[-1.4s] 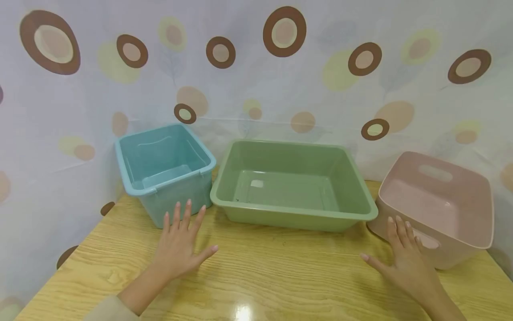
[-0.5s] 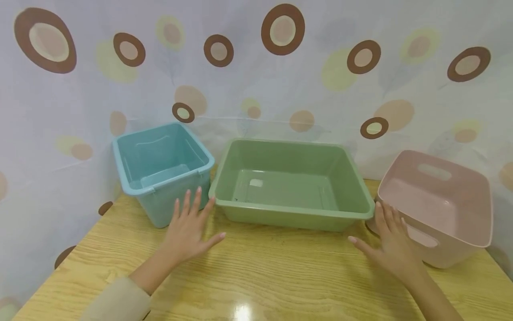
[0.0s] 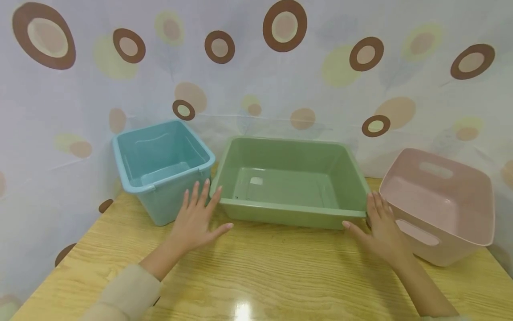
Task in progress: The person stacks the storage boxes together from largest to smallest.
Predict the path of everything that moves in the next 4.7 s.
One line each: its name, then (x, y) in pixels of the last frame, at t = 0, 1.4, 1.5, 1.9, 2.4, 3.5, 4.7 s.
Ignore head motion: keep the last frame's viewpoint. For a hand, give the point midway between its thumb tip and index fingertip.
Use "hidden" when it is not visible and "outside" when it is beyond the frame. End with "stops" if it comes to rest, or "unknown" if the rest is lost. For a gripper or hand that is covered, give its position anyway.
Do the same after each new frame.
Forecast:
left hand: (233, 203) (244, 190) (243, 190) unknown
right hand: (360, 205) (352, 192) stops

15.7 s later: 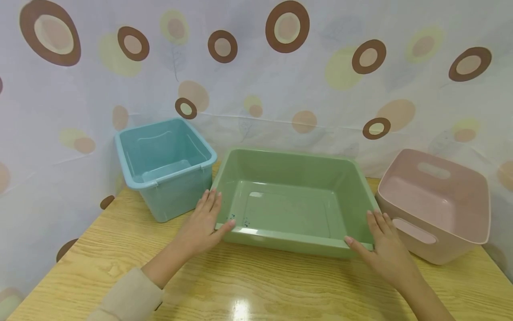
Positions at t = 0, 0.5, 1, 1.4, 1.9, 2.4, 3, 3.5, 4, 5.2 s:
left hand: (234, 205) (235, 205) (242, 206) (250, 204) (269, 202) (285, 202) (312, 200) unknown
right hand: (360, 221) (361, 220) (370, 220) (386, 221) (408, 223) (416, 224) (445, 224) (449, 227) (457, 224) (474, 224)

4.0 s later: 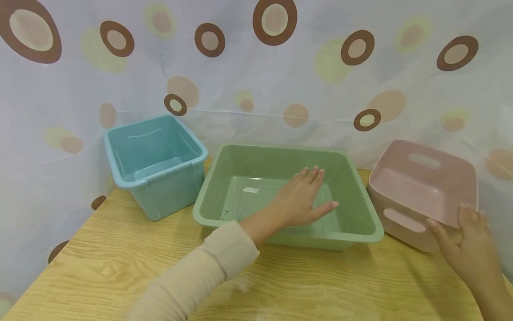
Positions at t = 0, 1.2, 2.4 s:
left hand: (333, 186) (363, 190) unknown
right hand: (446, 212) (461, 211) (460, 221)

